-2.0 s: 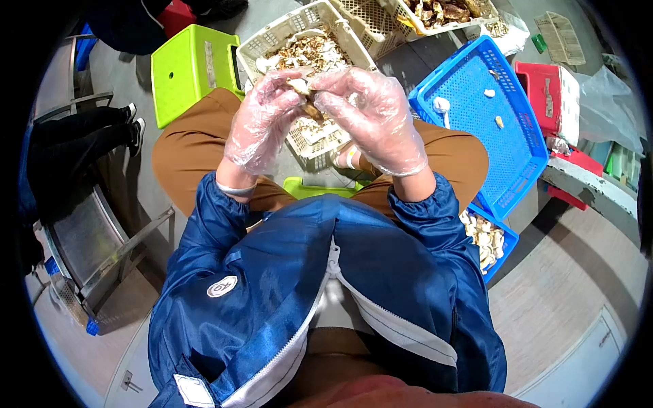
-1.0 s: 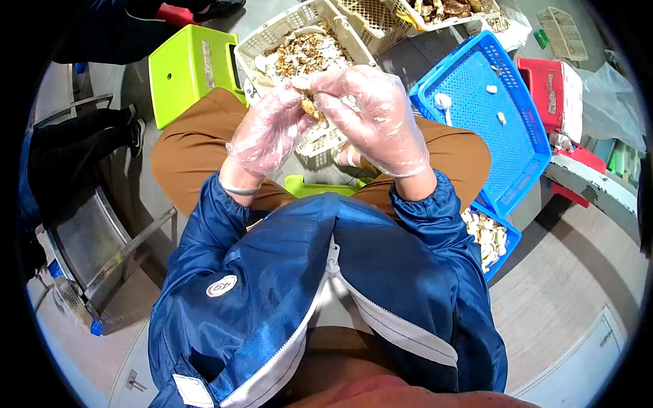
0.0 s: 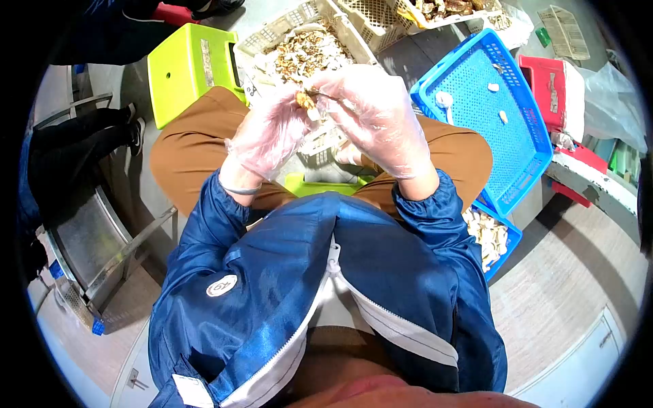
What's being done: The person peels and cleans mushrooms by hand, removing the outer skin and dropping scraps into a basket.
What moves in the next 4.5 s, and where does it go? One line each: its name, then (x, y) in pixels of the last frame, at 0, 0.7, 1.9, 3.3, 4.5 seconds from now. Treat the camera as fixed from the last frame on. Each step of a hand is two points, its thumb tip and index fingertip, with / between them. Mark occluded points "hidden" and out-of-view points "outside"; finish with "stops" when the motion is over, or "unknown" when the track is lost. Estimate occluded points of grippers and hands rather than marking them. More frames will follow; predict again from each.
small metal paring knife: (324, 95) (326, 95) (328, 92) (350, 60) (332, 112)
left hand: (291, 86)/(310, 82) (294, 85)/(311, 82) (292, 87)/(316, 85) (312, 103)/(327, 80) (312, 104)/(321, 88)
right hand: (324, 102)/(324, 93) (326, 102)/(323, 89) (332, 99)/(331, 89) (356, 75)/(361, 68) (335, 120)/(343, 111)

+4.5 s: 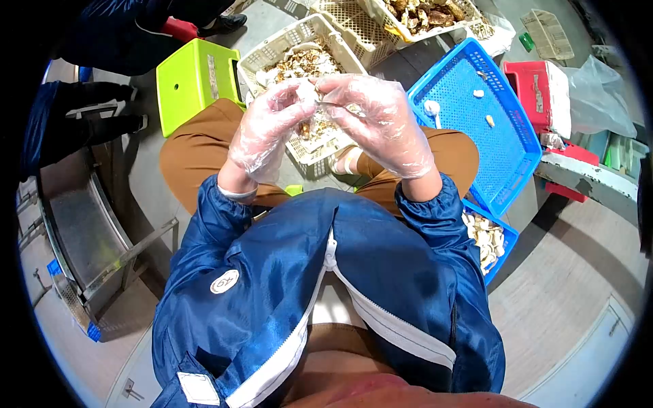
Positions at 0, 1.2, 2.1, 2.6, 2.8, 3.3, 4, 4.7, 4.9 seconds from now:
small slender mushroom: (306, 102) (303, 102) (294, 112) (283, 108) (287, 107) (292, 113) (284, 123) (302, 104) (304, 104)
small metal paring knife: (328, 103) (334, 96) (330, 98) (328, 102) (325, 102) (331, 100) (346, 71) (329, 97) (331, 100)
left hand: (312, 99)/(318, 88) (294, 93)/(314, 83) (291, 94)/(312, 96) (275, 92)/(302, 88) (278, 94)/(305, 95) (284, 95)/(312, 97) (298, 137)/(310, 113) (298, 97)/(306, 88) (299, 98)/(308, 90)
right hand: (330, 110)/(336, 102) (340, 102)/(350, 97) (334, 106)/(332, 100) (331, 112)/(337, 104) (328, 111)/(334, 102) (332, 109)/(335, 98) (348, 82)/(349, 77) (333, 108)/(336, 100) (337, 107)/(341, 101)

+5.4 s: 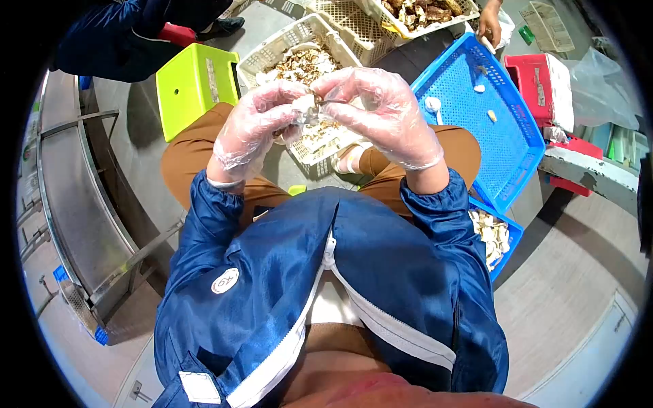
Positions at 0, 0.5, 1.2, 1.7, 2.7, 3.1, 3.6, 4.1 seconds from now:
small slender mushroom: (303, 108) (307, 109) (297, 80) (301, 84) (306, 89) (309, 87) (297, 91) (310, 83)
small metal paring knife: (328, 102) (329, 81) (325, 89) (321, 96) hidden hidden hidden (320, 96)
left hand: (296, 108)/(306, 97) (297, 115)/(310, 102) (286, 91)/(305, 69) (284, 88)/(308, 78) (292, 101)/(305, 97) (310, 104)/(306, 72) (283, 95)/(302, 79) (310, 105)/(311, 79)
right hand: (331, 112)/(331, 107) (336, 94)/(338, 87) (323, 106)/(328, 101) (321, 104)/(327, 94) (322, 105)/(322, 92) (318, 108)/(322, 98) (362, 76)/(363, 72) (323, 101)/(324, 94)

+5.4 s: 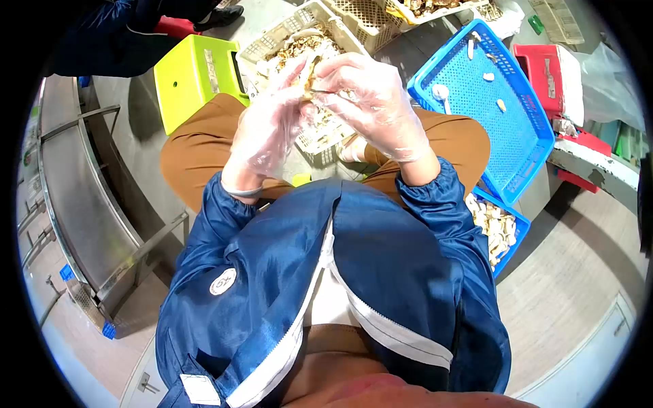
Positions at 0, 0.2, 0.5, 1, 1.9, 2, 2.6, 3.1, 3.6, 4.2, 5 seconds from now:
small slender mushroom: (309, 80) (309, 84) (312, 87) (313, 87) (314, 80) (310, 79) (313, 97) (314, 95) (314, 95) (322, 91) (319, 97)
small metal paring knife: (320, 92) (322, 92) (329, 81) (328, 82) (369, 53) (376, 51) (323, 97) (324, 90) (329, 91) (336, 82) (335, 90)
left hand: (296, 89)/(309, 69) (309, 94)/(312, 67) (309, 100)/(314, 74) (310, 95)/(327, 75) (307, 95)/(321, 74) (301, 95)/(316, 72) (302, 85)/(322, 82) (302, 86)/(321, 81) (300, 82)/(319, 76) (309, 88)/(329, 81) (300, 93)/(319, 79)
right hand: (322, 99)/(328, 90) (325, 98)/(327, 89) (332, 86)/(330, 77) (331, 89)/(330, 80) (372, 60)/(372, 54) (378, 58)/(381, 52) (337, 101)/(334, 90) (335, 98)/(335, 87) (338, 98)/(336, 88) (342, 89)/(344, 77) (340, 107)/(339, 98)

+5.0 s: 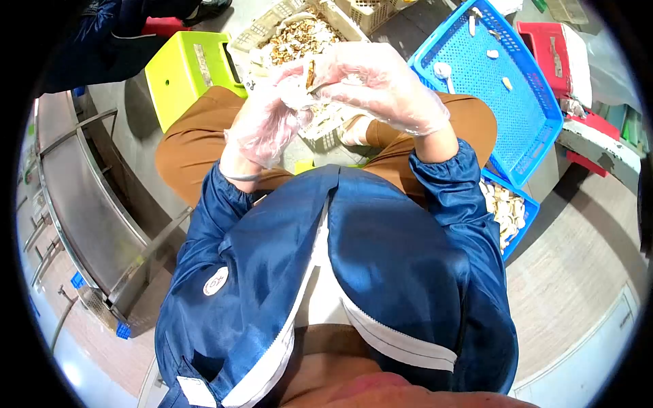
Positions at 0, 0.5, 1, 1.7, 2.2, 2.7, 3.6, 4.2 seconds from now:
small slender mushroom: (304, 84) (303, 78) (303, 81) (307, 84) (269, 83) outside (456, 61) (456, 61)
left hand: (285, 81)/(307, 64) (289, 79)/(302, 63) (285, 74)/(305, 60) (300, 70)/(317, 53) (248, 85)/(268, 67) outside outside outside
right hand: (328, 93)/(327, 83) (322, 90)/(321, 79) (322, 88)/(320, 74) (335, 73)/(335, 65) (322, 57)/(326, 53) (361, 64)/(362, 65) (372, 78)/(369, 79) (372, 66)/(368, 64)

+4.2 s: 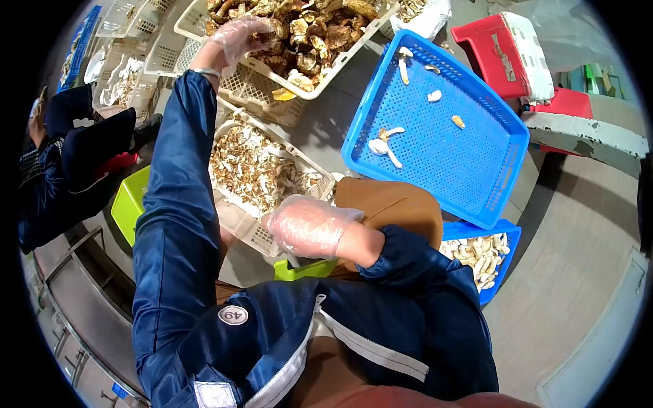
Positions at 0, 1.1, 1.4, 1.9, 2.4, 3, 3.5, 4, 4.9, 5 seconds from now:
small metal paring knife: hidden hidden hidden (229, 230) (202, 300) (207, 294) (225, 285) (197, 307) stops
thick brown mushroom: hidden (267, 28) (254, 69) (203, 224) (182, 273) (186, 283) (192, 282) (182, 281) (174, 286) (173, 283)
left hand: (266, 24)/(266, 22) (248, 14)/(262, 17) (244, 44)/(252, 52) (201, 222)/(204, 202) (183, 282)/(181, 263) (191, 292)/(186, 268) (183, 287)/(191, 264) (174, 285)/(178, 273) (177, 295)/(173, 270) (187, 294)/(174, 271)
right hand: (285, 235)/(282, 231) (260, 155)/(271, 151) (273, 143)/(281, 135) (235, 242)/(239, 232) (209, 303)/(206, 300) (211, 293)/(204, 294) (211, 282)/(212, 270) (204, 310)/(202, 305) stops

